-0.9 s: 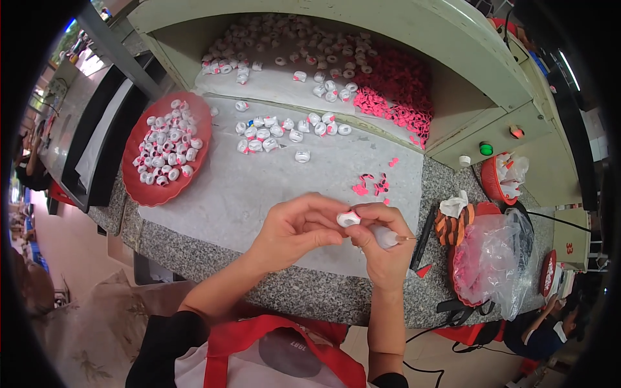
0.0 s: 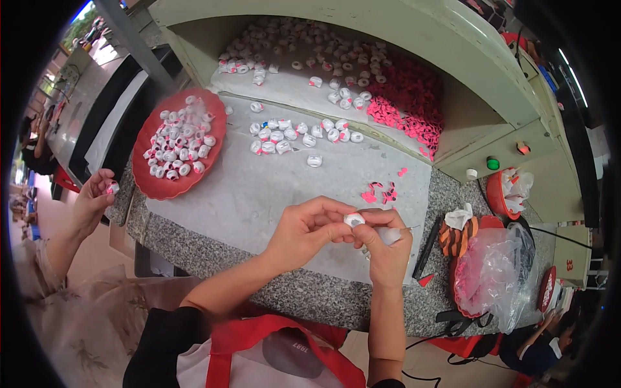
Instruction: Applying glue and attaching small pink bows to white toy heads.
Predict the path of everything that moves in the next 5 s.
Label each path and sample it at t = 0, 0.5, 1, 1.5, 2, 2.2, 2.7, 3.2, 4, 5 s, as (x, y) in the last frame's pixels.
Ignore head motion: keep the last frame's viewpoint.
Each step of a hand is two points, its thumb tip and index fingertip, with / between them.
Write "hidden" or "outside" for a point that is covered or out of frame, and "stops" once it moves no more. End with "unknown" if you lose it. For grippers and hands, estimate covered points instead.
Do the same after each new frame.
white toy head: (354, 220) (215, 142) hidden hidden hidden hidden hidden hidden hidden hidden
white toy head: (269, 147) (269, 147) (296, 161) (338, 200) (338, 205) (339, 206) (341, 204) (341, 204) (343, 209) (330, 197)
small glue bottle: (389, 235) (385, 227) (400, 218) (380, 274) (377, 270) (373, 273) (378, 270) (381, 273) (380, 276) (401, 220)
left hand: (345, 226)/(348, 209) (213, 148)/(215, 134) (304, 168)/(313, 145) (338, 213)/(335, 186) (337, 216)/(335, 191) (335, 217)/(335, 191) (338, 216)/(338, 191) (338, 218)/(338, 189) (337, 223)/(342, 191) (330, 207)/(334, 179)
right hand: (356, 225)/(363, 213) (359, 211)/(366, 207) (387, 225)/(407, 206) (371, 269)/(388, 252) (364, 262)/(383, 248) (361, 266)/(378, 251) (366, 263)/(384, 249) (369, 265)/(386, 250) (368, 269)/(384, 252) (389, 215)/(398, 211)

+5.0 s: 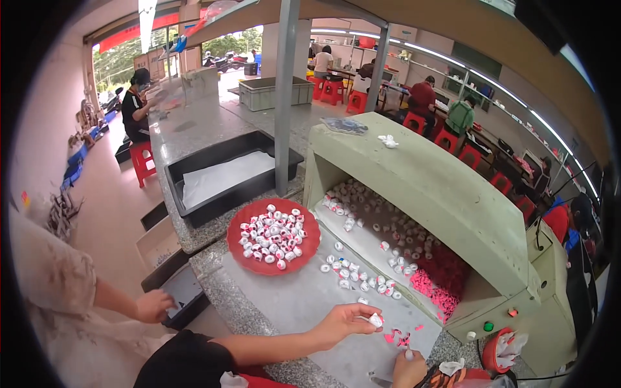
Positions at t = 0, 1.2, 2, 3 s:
white toy head: (376, 320) (379, 337) (383, 341) (382, 350)
small glue bottle: (409, 356) (404, 362) (398, 362) (446, 363)
left hand: (371, 328)/(380, 312) (374, 344)/(384, 330) (377, 343)/(388, 334) (375, 344)/(385, 341)
right hand: (403, 350)/(410, 350) (385, 349)/(390, 348) (381, 350)/(391, 341) (443, 365)/(453, 362)

